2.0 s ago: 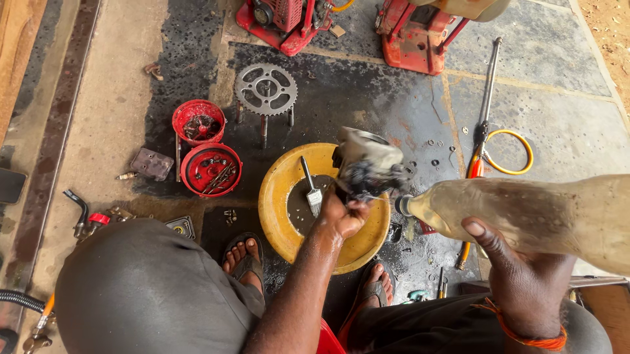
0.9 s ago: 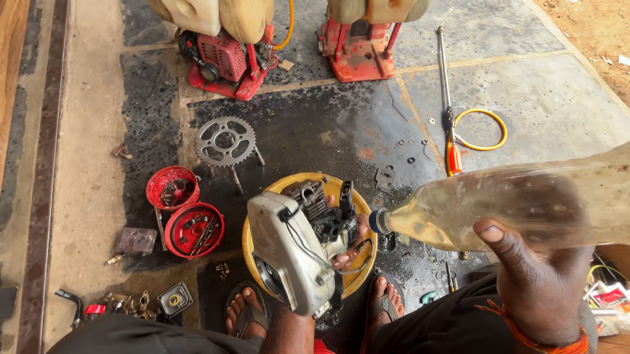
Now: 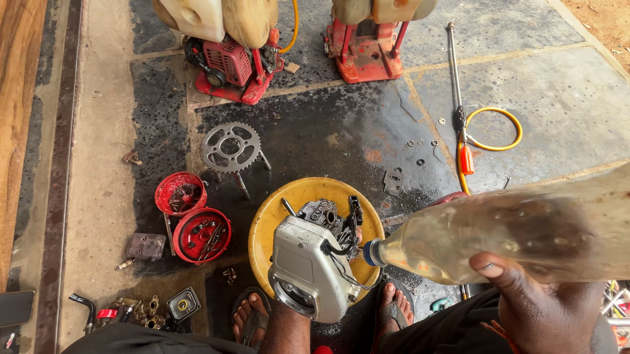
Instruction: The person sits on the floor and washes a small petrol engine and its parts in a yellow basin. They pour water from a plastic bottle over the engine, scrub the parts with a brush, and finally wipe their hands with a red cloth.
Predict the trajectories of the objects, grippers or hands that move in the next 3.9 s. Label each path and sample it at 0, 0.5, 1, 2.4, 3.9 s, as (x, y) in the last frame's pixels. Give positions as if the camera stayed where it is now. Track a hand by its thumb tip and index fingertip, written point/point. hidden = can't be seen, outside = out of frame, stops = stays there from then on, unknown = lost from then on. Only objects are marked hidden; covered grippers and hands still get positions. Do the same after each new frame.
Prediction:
small silver petrol engine: (315, 258) (311, 255) (329, 231) (336, 206) (317, 266)
clear plastic bottle with blue cap: (507, 234) (518, 190) (530, 178) (489, 191) (461, 226)
left hand: (299, 224)/(341, 225) (297, 216)/(338, 215) (292, 198)/(315, 205) (298, 196)/(300, 187) (295, 220)/(329, 217)
right hand: (485, 254)/(520, 207) (508, 194)/(513, 176) (488, 200)/(499, 165) (505, 194)/(518, 164) (417, 254)/(454, 199)

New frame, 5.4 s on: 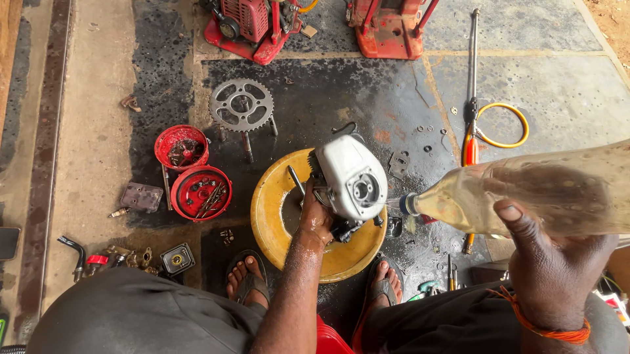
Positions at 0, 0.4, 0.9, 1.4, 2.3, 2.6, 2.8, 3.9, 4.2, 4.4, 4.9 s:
small silver petrol engine: (348, 184) (324, 177) (315, 174) (329, 165) (348, 182) (350, 187) (348, 188) (349, 160) stops
clear plastic bottle with blue cap: (527, 195) (515, 192) (476, 188) (492, 186) (491, 202) (495, 199) (506, 194) (435, 230) (439, 251) (440, 254) (444, 259)
left hand: (311, 174)/(334, 169) (310, 185)/(337, 180) (315, 186)/(338, 182) (295, 177)/(322, 168) (318, 179)/(324, 192) (332, 179)/(324, 192) (330, 176)/(321, 187) (320, 195)/(347, 167) (316, 193)/(340, 165) stops
right hand: (498, 201)/(538, 176) (495, 199)/(529, 180) (445, 202)/(481, 173) (437, 203)/(468, 175) (420, 222)/(452, 188) (434, 208)/(465, 182) (442, 210)/(472, 186) (407, 231)/(436, 231) (399, 246)/(420, 255) (414, 262)/(440, 260) (425, 253)/(439, 236)

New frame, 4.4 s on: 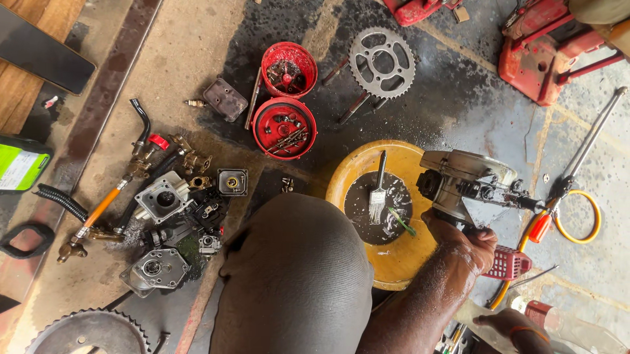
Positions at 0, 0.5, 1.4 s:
small silver petrol engine: (471, 191) (473, 193) (460, 200)
clear plastic bottle with blue cap: (487, 323) (485, 328) outside
left hand: (417, 206)/(459, 197) (418, 206)/(462, 200) (422, 204)/(458, 214)
right hand: (460, 318)/(482, 327) (473, 313)/(491, 304) outside/(613, 330)

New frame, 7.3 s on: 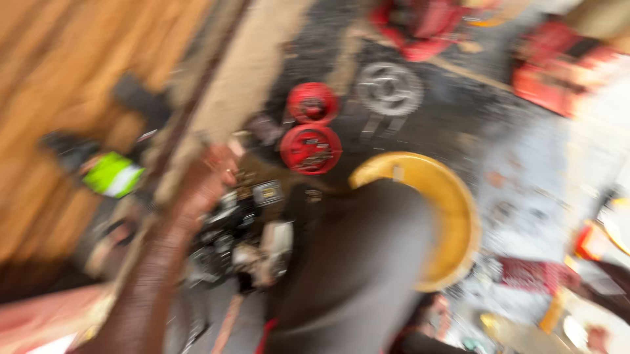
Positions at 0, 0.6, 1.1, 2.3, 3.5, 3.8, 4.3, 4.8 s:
black-handled paintbrush: hidden (415, 193) (415, 193) (415, 193) (409, 209) (447, 227) (448, 229) (457, 238)
small square black metal cover: hidden hidden (468, 263) (461, 213) (408, 155) (407, 173) (423, 210) (430, 221)
left hand: (234, 154)/(238, 159) (482, 171)/(449, 181) (496, 144)/(458, 144) (424, 179)/(442, 195) (394, 138)/(415, 145) (398, 146)/(419, 165) (432, 183)/(432, 205) (445, 196)/(440, 219)
right hand: (564, 284)/(570, 257) (458, 236)/(461, 237) (482, 251)/(484, 262) (469, 223)/(482, 216) (399, 212)/(407, 208) (429, 224)/(434, 226) (426, 221)/(429, 204) (436, 231)/(436, 211)

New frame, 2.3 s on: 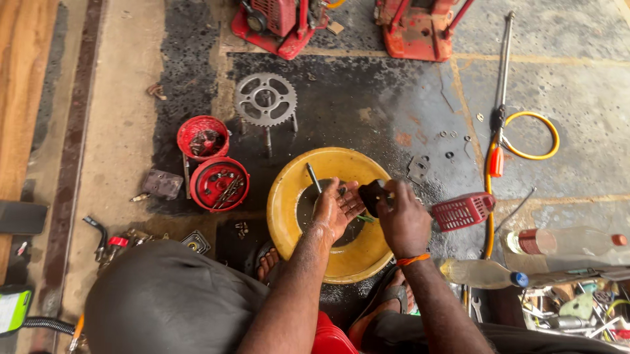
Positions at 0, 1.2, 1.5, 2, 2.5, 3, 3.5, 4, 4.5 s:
black-handled paintbrush: (315, 181) (336, 205) (371, 210) (355, 225) (365, 230) (385, 213) (382, 207) (381, 208) (386, 206)
small square black metal cover: (372, 197) (304, 162) (314, 177) (345, 203) (354, 212) (353, 194) (355, 208) (361, 208) (357, 198)
left hand: (333, 175)/(357, 181) (288, 149)/(310, 148) (297, 154)/(325, 163) (343, 175)/(355, 192) (357, 183)/(365, 204) (353, 168)/(366, 183) (359, 176)/(370, 201) (355, 175)/(371, 192) (358, 172)/(372, 191)
right hand: (385, 201)/(392, 190) (332, 209)/(339, 202) (360, 211)/(366, 210) (342, 219)/(340, 201) (355, 224)/(349, 205) (362, 211)/(358, 196) (366, 208)/(361, 194) (371, 205)/(371, 191) (373, 208)/(368, 199)

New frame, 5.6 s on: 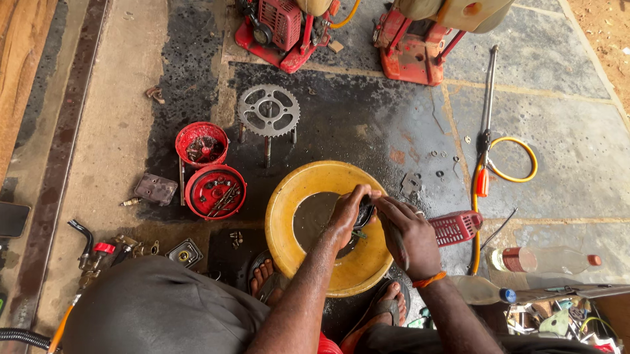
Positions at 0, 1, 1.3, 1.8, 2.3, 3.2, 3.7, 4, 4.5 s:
black-handled paintbrush: (392, 234) (381, 231) (403, 222) (396, 225) (387, 249) (404, 220) (404, 212) (394, 226) (390, 225)
small square black metal cover: (363, 211) (365, 215) (366, 226) (358, 214) (359, 230) (362, 207) (363, 221) (364, 227) (360, 235)
left hand: (365, 184)/(379, 192) (365, 184)/(371, 201) (361, 189)/(374, 206) (361, 184)/(377, 199) (359, 195)/(373, 213) (363, 189)/(376, 196) (353, 192)/(372, 202) (361, 199)/(374, 210) (359, 200)/(374, 218)

